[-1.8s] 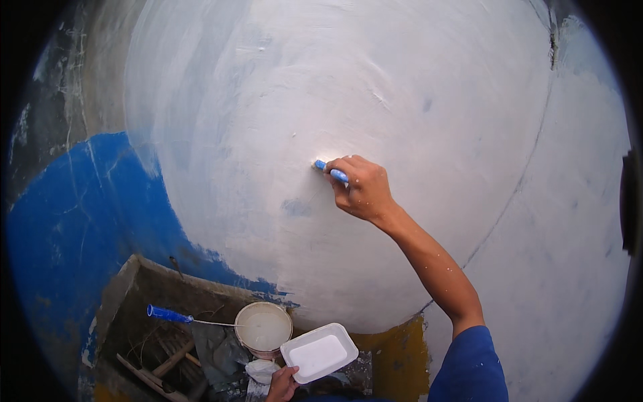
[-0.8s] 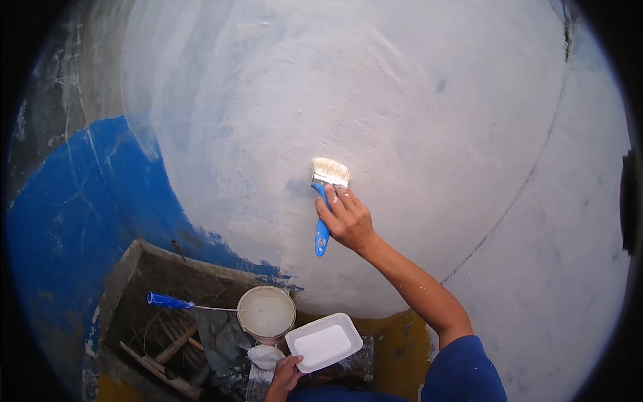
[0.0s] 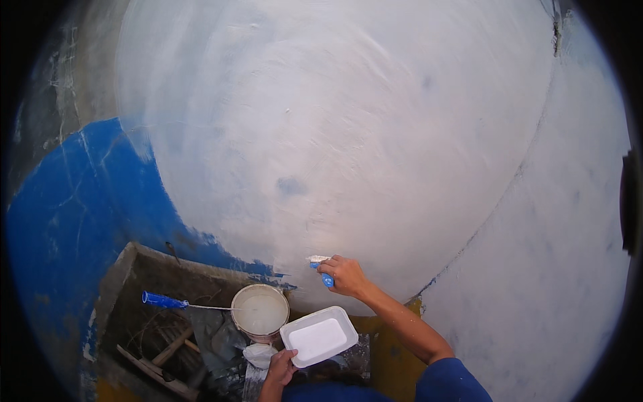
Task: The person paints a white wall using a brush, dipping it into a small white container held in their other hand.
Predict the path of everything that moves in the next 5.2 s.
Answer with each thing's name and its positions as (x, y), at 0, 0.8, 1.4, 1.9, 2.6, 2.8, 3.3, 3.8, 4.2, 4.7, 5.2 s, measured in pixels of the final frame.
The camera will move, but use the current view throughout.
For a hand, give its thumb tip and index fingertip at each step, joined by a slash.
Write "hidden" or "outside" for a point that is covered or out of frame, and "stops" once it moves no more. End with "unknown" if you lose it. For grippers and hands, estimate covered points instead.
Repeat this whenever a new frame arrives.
blue-handled paintbrush: (321, 268) (365, 321) (385, 257) (274, 136) (261, 196) (294, 264) (339, 332) (352, 330) (371, 322) (375, 325) (366, 341)
right hand: (328, 278)/(322, 271) (359, 321)/(361, 318) (396, 252)/(387, 250) (278, 144)/(273, 136) (270, 206)/(266, 199) (296, 271)/(296, 262) (342, 336)/(342, 331) (349, 334)/(351, 328) (376, 315)/(369, 317) (375, 323)/(378, 317) (360, 341)/(365, 337)

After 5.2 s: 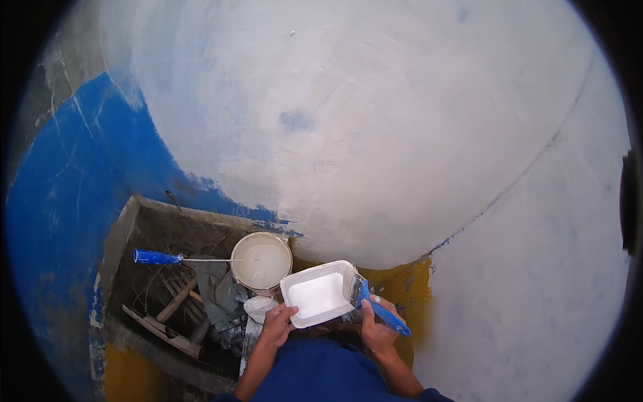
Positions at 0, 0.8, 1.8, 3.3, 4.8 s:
blue-handled paintbrush: (372, 303) (411, 57) outside (262, 93) outside
small white rectangular paint container: (320, 293) (309, 279) (325, 275) (318, 284) (301, 290)
left hand: (295, 308)/(299, 300) (282, 296)/(286, 288) (297, 285)/(303, 281) (289, 295)/(294, 292) (273, 303)/(280, 299)
right hand: (365, 302)/(372, 298) (409, 56)/(415, 48) outside (278, 101)/(261, 96) outside

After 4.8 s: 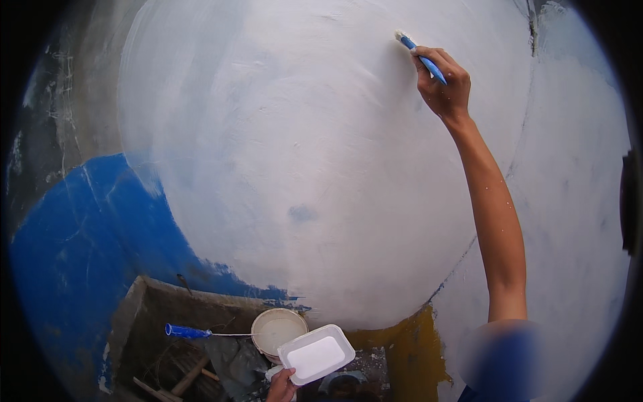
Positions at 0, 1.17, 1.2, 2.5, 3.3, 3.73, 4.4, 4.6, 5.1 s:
blue-handled paintbrush: (418, 54) (359, 349) (360, 349) (390, 235) (396, 130) (325, 258) (323, 283) (356, 181) (345, 297)
small white rectangular paint container: (316, 354) (339, 364) (340, 364) (333, 362) (330, 359) (335, 357) (332, 361) (328, 369) (328, 365)
left hand: (293, 368)/(298, 365) (315, 376)/(319, 370) (315, 376)/(319, 370) (309, 375)/(312, 369) (303, 373)/(306, 367) (310, 368)/(314, 364) (305, 373)/(307, 367) (301, 381)/(305, 376) (302, 378)/(306, 370)
right hand: (418, 65)/(414, 57) (357, 354)/(357, 348) (358, 353)/(359, 347) (392, 237)/(393, 228) (400, 133)/(397, 129) (335, 260)/(329, 255) (330, 291)/(322, 285) (363, 188)/(358, 182) (345, 302)/(347, 297)

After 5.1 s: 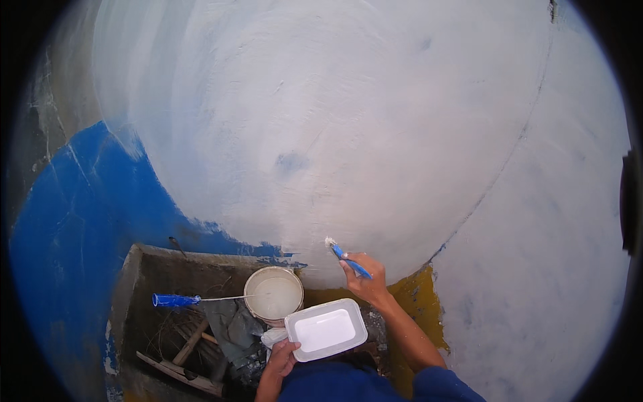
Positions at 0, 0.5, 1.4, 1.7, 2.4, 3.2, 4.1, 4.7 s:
blue-handled paintbrush: (345, 257) (372, 315) (377, 309) (372, 300) (360, 103) (341, 177) outside outside
small white rectangular paint container: (325, 330) (331, 327) (332, 327) (330, 327) (320, 323) (329, 317) (319, 308) (331, 298)
left hand: (298, 344)/(302, 335) (306, 341)/(310, 334) (305, 340)/(310, 333) (303, 340)/(307, 334) (296, 340)/(300, 331) (304, 331)/(310, 327) (294, 326)/(299, 321) (303, 328)/(306, 320)
right hand: (344, 263)/(346, 257) (368, 316)/(372, 312) (385, 301)/(380, 303) (385, 292)/(377, 295) (362, 110)/(357, 101) (343, 188)/(339, 182) outside outside

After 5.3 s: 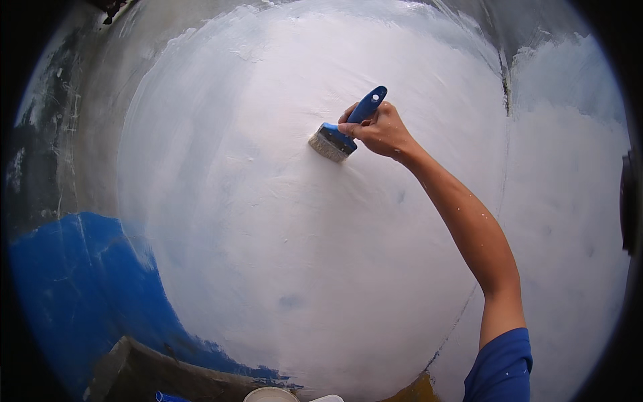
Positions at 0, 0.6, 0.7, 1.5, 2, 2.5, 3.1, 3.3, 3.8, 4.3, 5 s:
blue-handled paintbrush: (347, 129) (282, 158) (354, 83) (428, 78) (397, 373) outside outside outside outside (589, 213) (606, 138)
small white rectangular paint container: (328, 399) hidden hidden hidden outside outside outside outside outside outside outside
right hand: (346, 126)/(345, 124) (286, 168)/(280, 162) (350, 81)/(349, 82) (426, 78)/(425, 77) (394, 372)/(399, 369) outside outside outside (427, 400)/(420, 400) (586, 219)/(586, 212) (605, 150)/(601, 141)

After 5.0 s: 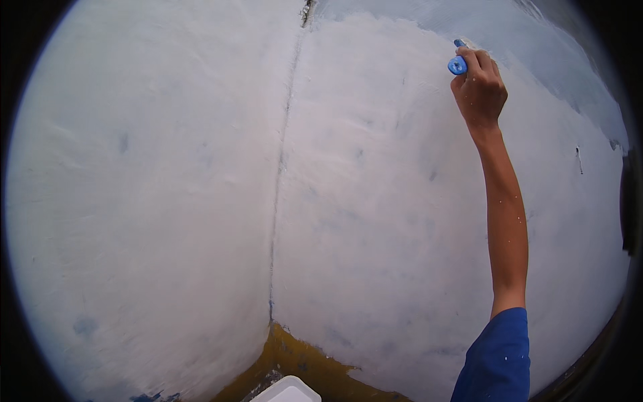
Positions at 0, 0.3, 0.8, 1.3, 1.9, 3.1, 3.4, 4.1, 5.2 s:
blue-handled paintbrush: (461, 55) (344, 228) (475, 115) (361, 341) (371, 348) (386, 247) (458, 203) (477, 181) (365, 360)
small white rectangular paint container: (287, 393) (286, 388) (266, 393) (282, 392) (326, 379) (307, 372) (298, 370) (299, 374) (334, 379)
left hand: outside outside outside outside/(268, 400) (313, 398)/(311, 389) (285, 380)/(291, 378) (270, 381)/(278, 379) (274, 383)/(280, 378) (311, 388)/(314, 381)
right hand: (456, 67)/(451, 57) (349, 227)/(348, 223) (471, 133)/(468, 122) (358, 342)/(362, 339) (366, 348)/(369, 344) (393, 250)/(394, 245) (454, 207)/(458, 204) (473, 184)/(476, 181) (363, 359)/(367, 357)

